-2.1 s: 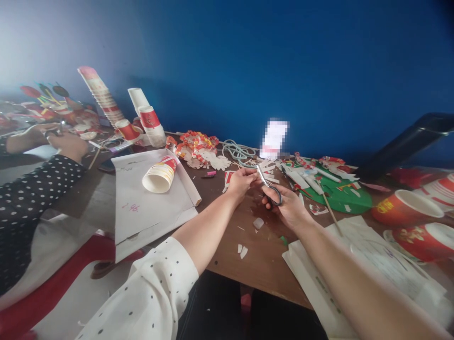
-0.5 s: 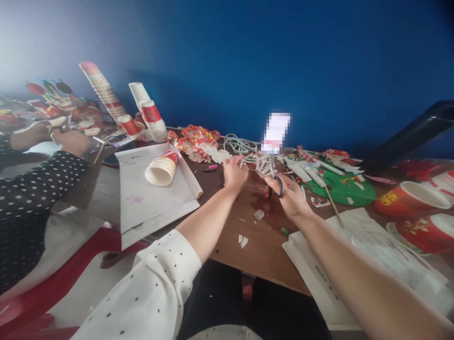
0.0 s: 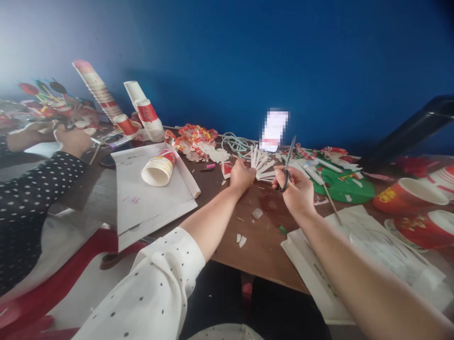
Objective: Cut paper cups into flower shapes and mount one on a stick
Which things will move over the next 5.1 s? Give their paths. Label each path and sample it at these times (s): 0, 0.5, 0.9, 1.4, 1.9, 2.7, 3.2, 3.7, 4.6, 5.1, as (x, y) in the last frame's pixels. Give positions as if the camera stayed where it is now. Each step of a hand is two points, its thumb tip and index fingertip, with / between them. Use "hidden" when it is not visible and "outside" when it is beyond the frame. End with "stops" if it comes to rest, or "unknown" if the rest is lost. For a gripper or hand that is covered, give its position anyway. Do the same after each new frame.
black-handled scissors: (287, 166) (296, 174) (294, 179) hidden hidden (307, 180) stops
paper cup cut into a flower: (255, 170) (259, 159) (260, 157) (270, 159) (266, 162) (257, 158) (256, 148) (263, 166) (262, 177) (260, 181)
left hand: (256, 168)/(248, 160) (256, 164)/(251, 161) (254, 162)/(252, 163) (267, 167)/(266, 165) (265, 170)/(264, 169) (255, 165)/(254, 164) (253, 160)/(260, 149) (261, 170)/(261, 168) (259, 192)/(262, 192) (251, 179)/(254, 182)
right hand: (276, 169)/(276, 169) (292, 178)/(301, 176) (295, 181)/(299, 178) (273, 167)/(272, 169) (269, 169)/(267, 174) (262, 173)/(261, 179) (308, 157)/(306, 163) (299, 163)/(296, 168) (269, 182)/(262, 179) (268, 184)/(263, 185)

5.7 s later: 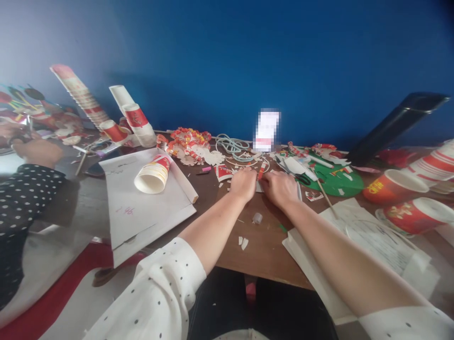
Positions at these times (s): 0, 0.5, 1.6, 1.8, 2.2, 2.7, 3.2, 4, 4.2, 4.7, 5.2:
paper cup cut into a flower: (258, 183) (260, 185) (259, 181) (259, 181) (257, 181) (258, 181) (261, 184) (259, 178) (254, 167) (275, 167) (286, 163)
left hand: (252, 177)/(254, 180) (254, 178)/(251, 178) (254, 183)/(257, 179) (254, 186)/(255, 185) (253, 195)/(253, 194) (257, 194)/(255, 193) (251, 193)/(251, 194) (251, 173)/(249, 174) (245, 165)/(244, 165) (266, 166)/(263, 165) (271, 168)/(265, 185)
right hand: (263, 180)/(264, 181) (277, 171)/(275, 171) (263, 186)/(259, 184) (262, 189)/(258, 189) (262, 192)/(257, 190) (260, 192)/(255, 185) (283, 171)/(276, 162) (294, 168)/(289, 160) (291, 167)/(288, 164) (269, 166)/(269, 166) (282, 162)/(285, 163)

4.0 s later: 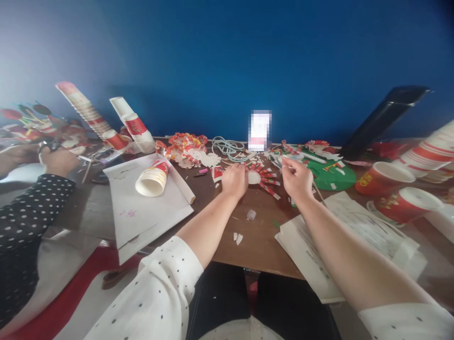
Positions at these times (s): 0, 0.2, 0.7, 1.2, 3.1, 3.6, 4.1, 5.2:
paper cup cut into a flower: (253, 177) (247, 166) (265, 165) (276, 161) (274, 156) (263, 161) (262, 166) (263, 166)
thin wooden stick: (320, 195) (320, 195) (320, 195) (320, 195) (320, 195) (320, 195) (318, 184) (263, 187)
left hand: (245, 172)/(244, 173) (238, 165)/(238, 166) (257, 165)/(255, 164) (262, 166)/(258, 183) (256, 168)/(250, 172) (247, 168)/(245, 171) stops
right hand: (285, 166)/(281, 159) (280, 164)/(278, 162) (261, 165)/(261, 165) (272, 160)/(276, 161) (276, 161)/(281, 160) (274, 170)/(276, 162) (313, 173)/(317, 172) (255, 179)/(252, 170)

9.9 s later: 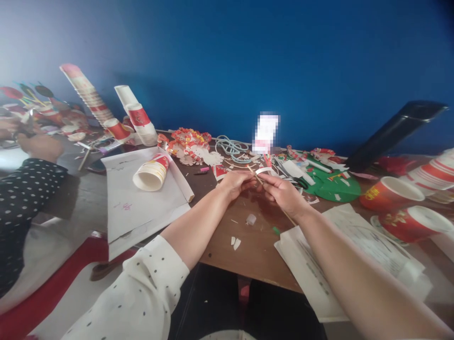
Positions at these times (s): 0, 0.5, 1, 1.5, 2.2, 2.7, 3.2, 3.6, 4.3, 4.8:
left hand: (257, 174)/(256, 174) (254, 175)/(253, 177) (257, 175)/(251, 176) (257, 174)/(253, 177) (255, 174)/(252, 176) (255, 173)/(247, 178) (254, 170)/(246, 178) (255, 169)/(245, 177) (256, 174)/(255, 176) (254, 176)/(253, 179)

